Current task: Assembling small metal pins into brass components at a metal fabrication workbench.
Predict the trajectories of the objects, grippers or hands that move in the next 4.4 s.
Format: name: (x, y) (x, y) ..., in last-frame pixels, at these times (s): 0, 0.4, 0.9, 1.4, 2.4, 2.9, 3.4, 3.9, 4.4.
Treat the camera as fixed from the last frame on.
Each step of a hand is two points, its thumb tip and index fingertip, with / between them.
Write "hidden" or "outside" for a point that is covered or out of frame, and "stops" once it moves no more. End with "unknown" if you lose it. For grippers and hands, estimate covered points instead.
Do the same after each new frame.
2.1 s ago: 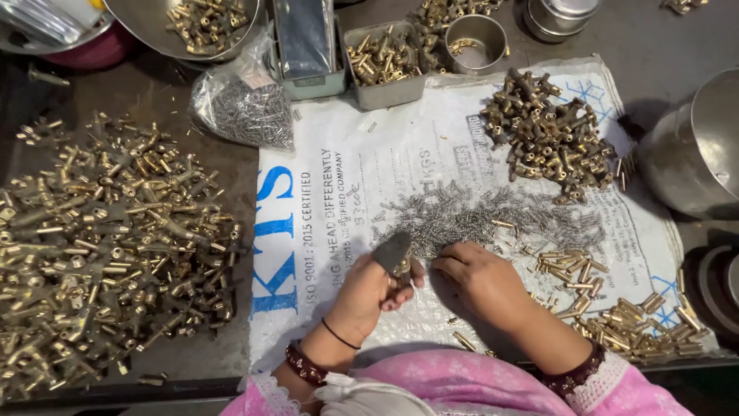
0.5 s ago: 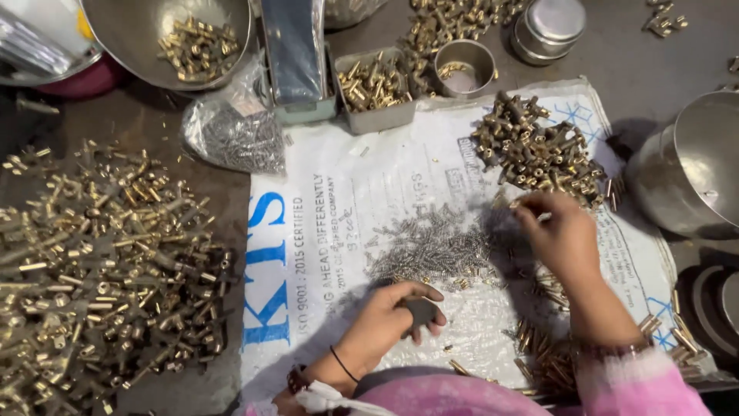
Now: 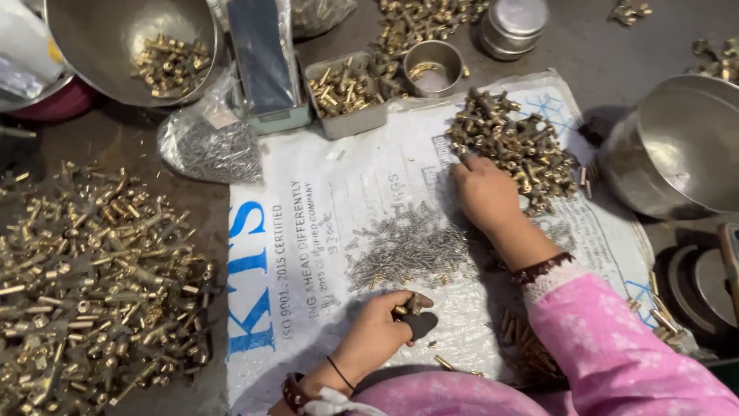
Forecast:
bunch of brass components: (411, 306) (409, 310) (450, 328) (437, 314) (403, 316) (405, 317) (408, 319) (416, 332) (413, 333)
small brass pin: (481, 243) (481, 243) (490, 249) (498, 254) hidden hidden hidden hidden hidden
left hand: (431, 319)/(432, 307) (416, 327)/(430, 309) (447, 348)/(470, 340) (436, 334)/(458, 323) (411, 280)/(426, 302) (409, 281)/(425, 306) (405, 281)/(422, 305) (418, 301)/(431, 304) (426, 306)/(441, 319)
right hand: (464, 178)/(457, 170) (422, 306)/(421, 297) (485, 245)/(483, 234) (504, 269)/(505, 260) (468, 338)/(464, 329) (444, 349)/(445, 336) (431, 314)/(427, 301) (439, 321)/(444, 314) (554, 205)/(565, 199)

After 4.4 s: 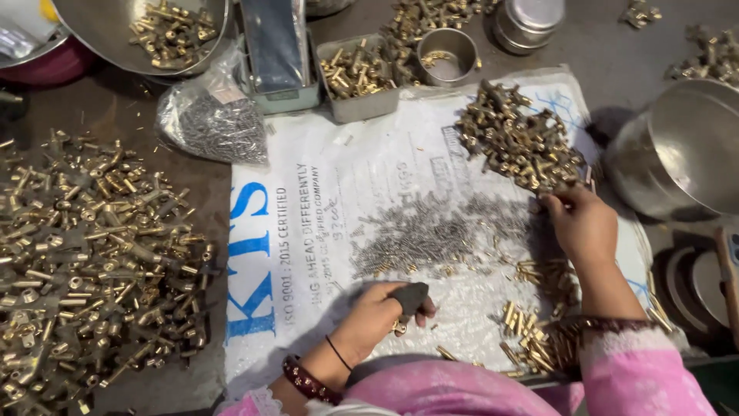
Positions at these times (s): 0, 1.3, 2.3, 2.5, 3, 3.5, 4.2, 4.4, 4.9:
bunch of brass components: (402, 320) (415, 298) (423, 316) (417, 301) (421, 307) (426, 314) (404, 317) (395, 310) (401, 313)
small brass pin: hidden hidden hidden hidden (468, 276) (435, 308) hidden hidden hidden
left hand: (416, 294)/(430, 307) (425, 310)/(436, 305) (439, 332)/(446, 321) (429, 309)/(442, 292) (426, 326)/(441, 319) (429, 335)/(437, 330) (413, 284)/(422, 306) (393, 262)/(402, 295) (398, 272)/(419, 283)
right hand: (545, 200)/(555, 196) (444, 233)/(443, 219) (443, 314)/(446, 304) (474, 299)/(465, 287) (479, 291)/(468, 264) (446, 308)/(438, 296) (493, 259)/(486, 247) (496, 260)/(490, 247) (455, 284)/(451, 275)

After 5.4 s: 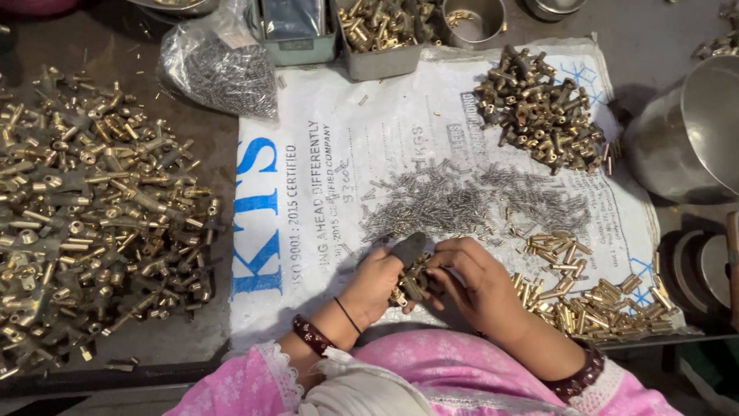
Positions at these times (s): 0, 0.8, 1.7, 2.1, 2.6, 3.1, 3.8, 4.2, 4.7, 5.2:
bunch of brass components: hidden hidden hidden (359, 234) (282, 215) (279, 214) (464, 237) (396, 257) (482, 252) (459, 262)
left hand: (411, 246)/(428, 254) (99, 149)/(48, 133) (359, 247)/(350, 240) (374, 245)/(379, 224) (296, 226)/(278, 199) (309, 214)/(280, 185) (457, 255)/(472, 237) (395, 276)/(401, 269) (481, 265)/(488, 250) (451, 289)/(481, 274)
right hand: (434, 275)/(437, 264) (449, 289)/(448, 280) (488, 118)/(499, 114) (399, 169)/(399, 152) (338, 145)/(336, 132) (456, 239)/(444, 229) (514, 213)/(513, 203) (509, 217)/(508, 204) (533, 257)/(529, 242) (574, 218)/(561, 203)

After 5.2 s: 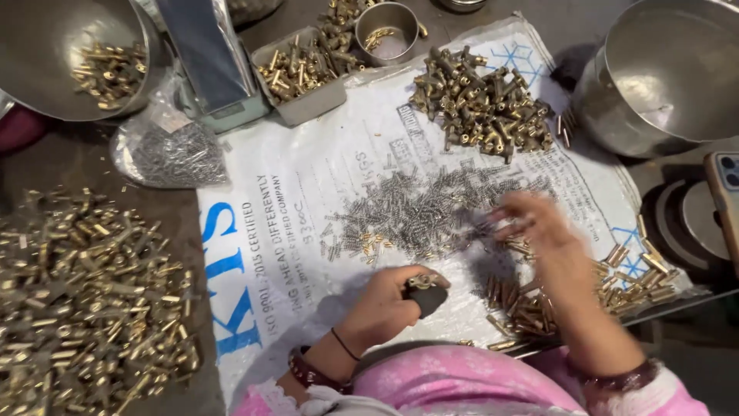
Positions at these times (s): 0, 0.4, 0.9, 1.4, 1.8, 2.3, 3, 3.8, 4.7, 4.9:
bunch of brass components: (421, 283) (411, 280) (411, 283) (417, 284) (414, 291) (362, 295) (375, 293) (376, 303) (380, 279) (384, 277)
small brass pin: hidden hidden (430, 256) (430, 272) (420, 287) hidden hidden hidden hidden hidden
left hand: (418, 312)/(446, 290) (404, 306)/(432, 285) (413, 302)/(432, 285) (415, 306)/(431, 290) (424, 311)/(433, 297) (363, 266)/(381, 284) (366, 269)/(389, 290) (376, 280)/(392, 282) (388, 291)/(396, 274) (396, 292)/(400, 272)
right hand: (513, 218)/(500, 204) (559, 238)/(563, 221) (438, 266)/(428, 245) (436, 271)/(424, 262) (432, 284)/(422, 274) (390, 249)/(387, 241) (402, 281)/(391, 269) (475, 161)/(477, 153) (450, 155)/(449, 150) (438, 176)/(439, 165)

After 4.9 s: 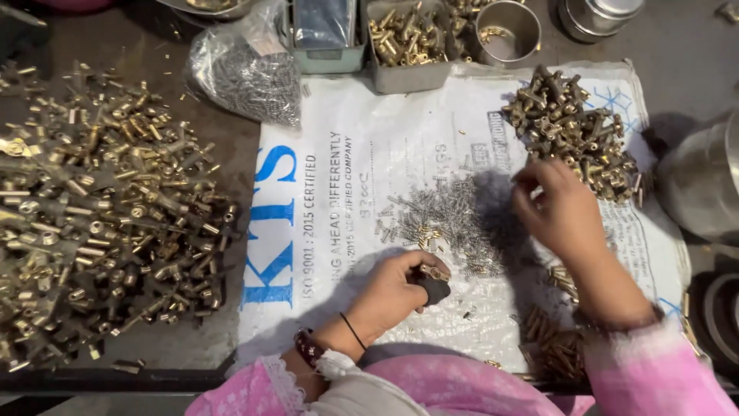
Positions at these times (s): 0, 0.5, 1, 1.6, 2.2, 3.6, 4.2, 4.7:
bunch of brass components: (430, 273) (442, 283) (444, 287) (446, 293) (422, 292) (426, 306) (444, 273) (438, 283)
left hand: (438, 291)/(447, 273) (445, 305)/(463, 283) (439, 309)/(467, 300) (438, 315)/(455, 306) (431, 262)/(444, 284) (441, 286)/(452, 303) (443, 287)/(445, 267) (445, 302)/(451, 283)
right hand: (516, 192)/(520, 181) (543, 266)/(541, 257) (558, 264)/(565, 244) (476, 288)/(465, 274) (443, 263)/(443, 248) (576, 180)/(586, 163) (497, 191)/(495, 181) (474, 264)/(469, 254)

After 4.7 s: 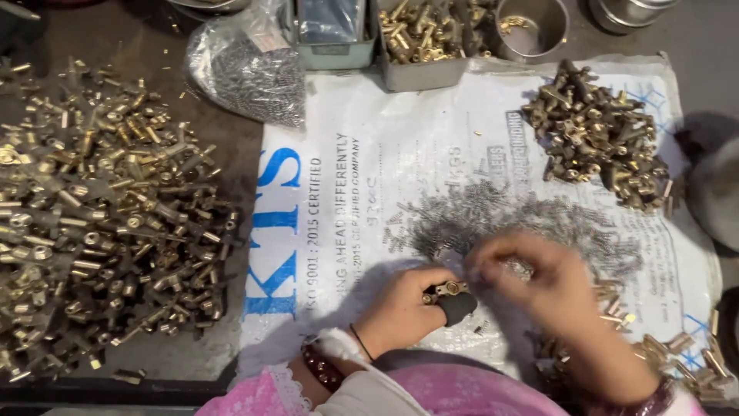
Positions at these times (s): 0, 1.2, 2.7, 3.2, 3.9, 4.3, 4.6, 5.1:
bunch of brass components: (446, 290) (452, 298) (413, 282) (416, 287) (423, 308) (212, 203) hidden hidden
left hand: (454, 310)/(459, 291) (459, 316)/(467, 308) (413, 245)/(431, 268) (418, 239)/(437, 278) (431, 268)/(447, 283) (236, 205)/(231, 187) (133, 170)/(118, 143) (497, 311)/(512, 275)
right hand: (484, 272)/(479, 262) (540, 302)/(532, 280) (449, 245)/(439, 233) (456, 258)/(452, 251) (453, 304)/(457, 293) (560, 235)/(560, 226) (639, 190)/(646, 177) (545, 281)/(547, 255)

